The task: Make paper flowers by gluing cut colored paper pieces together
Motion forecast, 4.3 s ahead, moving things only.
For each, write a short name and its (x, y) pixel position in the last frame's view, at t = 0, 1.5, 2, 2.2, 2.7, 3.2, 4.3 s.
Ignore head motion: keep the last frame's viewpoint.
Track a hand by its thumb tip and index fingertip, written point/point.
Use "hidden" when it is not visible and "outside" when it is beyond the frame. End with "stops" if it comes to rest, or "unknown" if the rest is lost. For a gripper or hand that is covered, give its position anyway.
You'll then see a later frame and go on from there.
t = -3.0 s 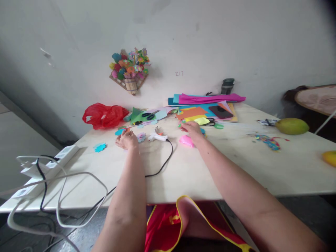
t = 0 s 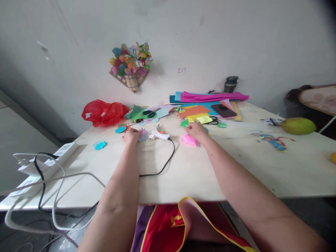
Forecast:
white hot glue gun: (160, 135) (160, 135) (156, 134) (155, 131) (160, 127) stops
small bright pink packet: (189, 140) (189, 140) (189, 140) (189, 140) (187, 139) (181, 128) (177, 129)
left hand: (142, 132)/(138, 133) (159, 113)/(160, 118) (173, 135)/(168, 134) (169, 134)/(168, 135) (181, 129)/(179, 132) (184, 129)/(180, 131) (174, 122)/(176, 127)
right hand: (187, 129)/(187, 131) (195, 121)/(196, 126) (194, 122)/(194, 126) (193, 124)/(193, 127) (188, 144)/(188, 136) (182, 133)/(179, 126) (177, 125)/(176, 125)

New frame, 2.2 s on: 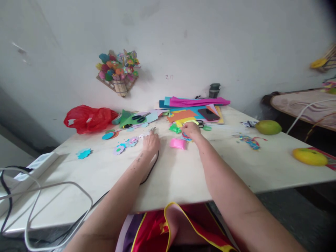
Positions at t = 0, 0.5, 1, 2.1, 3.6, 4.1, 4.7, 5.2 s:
small bright pink packet: (178, 143) (176, 143) (170, 133) (165, 134) (166, 137) (166, 138) (166, 138) (166, 135)
left hand: (158, 139)/(157, 140) (169, 134)/(168, 137) (171, 134)/(168, 136) (162, 127)/(164, 132) (162, 127)/(161, 136) (162, 127)/(162, 136) (161, 127)/(161, 135) (165, 129)/(165, 129)
right hand: (180, 129)/(181, 132) (176, 149)/(176, 141) (170, 138)/(168, 131) (165, 130)/(164, 130) (164, 130)/(166, 129) (166, 130)/(167, 132) (165, 131)/(165, 132) (167, 128)/(166, 129)

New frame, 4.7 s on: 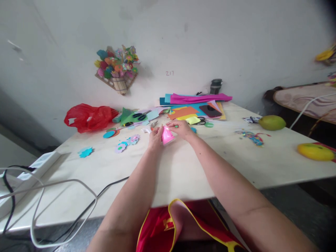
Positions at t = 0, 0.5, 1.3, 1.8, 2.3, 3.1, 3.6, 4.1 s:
left hand: (163, 124)/(163, 132) (167, 126)/(166, 127) (168, 127)/(167, 125) (165, 126)/(161, 123) (165, 126)/(162, 122) (164, 125)/(165, 122) (162, 123)/(166, 123) (163, 123)/(166, 125)

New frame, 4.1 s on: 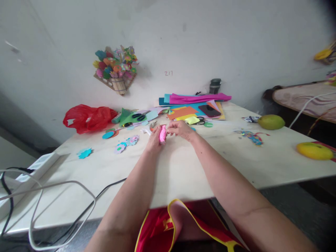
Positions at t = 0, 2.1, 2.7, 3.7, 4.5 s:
small bright pink packet: (163, 134) (167, 133) (169, 134) (173, 135) (172, 133)
left hand: (162, 124)/(166, 126) (165, 124)/(167, 125) (168, 126)/(166, 129) stops
right hand: (167, 131)/(168, 133) (171, 128)/(170, 130) stops

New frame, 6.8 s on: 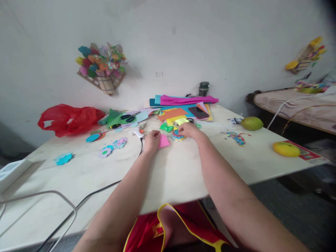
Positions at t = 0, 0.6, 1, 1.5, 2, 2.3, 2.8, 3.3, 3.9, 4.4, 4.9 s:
turquoise paper flower: (177, 132) (176, 133) (176, 127) (176, 126) (162, 130) (162, 131) (164, 130) (171, 121) (157, 129) (154, 129) (153, 130)
left hand: (160, 135)/(161, 134) (161, 136)/(162, 134) (163, 136)/(164, 134) (162, 133)/(163, 133) (157, 125)/(160, 131) (160, 128)/(159, 132) (158, 128)/(158, 132) (160, 127)/(158, 141) (157, 127)/(155, 134) (154, 127)/(154, 133) (151, 126)/(153, 130)
right hand: (180, 134)/(179, 134) (180, 132)/(180, 133) (179, 128)/(180, 130) (178, 121)/(179, 125) (165, 126)/(168, 130) (164, 124)/(165, 125) (166, 127)/(169, 129) (175, 118)/(176, 121) (170, 120)/(170, 124) (175, 128)/(174, 129) (170, 129)/(172, 127)

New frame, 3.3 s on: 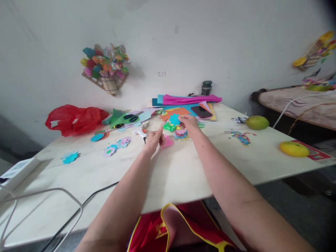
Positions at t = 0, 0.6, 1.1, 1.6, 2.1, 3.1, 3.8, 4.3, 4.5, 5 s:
turquoise paper flower: (175, 120) (161, 129) (158, 128) (157, 129) (157, 129) (157, 127) stops
small green packet: (170, 127) (170, 127) (170, 127) (168, 128) (166, 128) (162, 132) stops
left hand: (163, 126)/(161, 141) (161, 127)/(159, 133) (157, 126)/(157, 132) (154, 126)/(156, 130) (155, 125)/(156, 130) (155, 124)/(154, 129) (157, 125)/(156, 130) (157, 124)/(155, 130) (157, 125)/(156, 129) (154, 124)/(154, 126)
right hand: (178, 117)/(179, 120) (174, 119)/(173, 123) (178, 127)/(177, 128) (173, 128)/(175, 127) (168, 129)/(171, 126) (162, 127)/(166, 133) (164, 132)/(167, 134) (162, 129)/(165, 132) (162, 132)/(164, 132) (160, 128)/(164, 129)

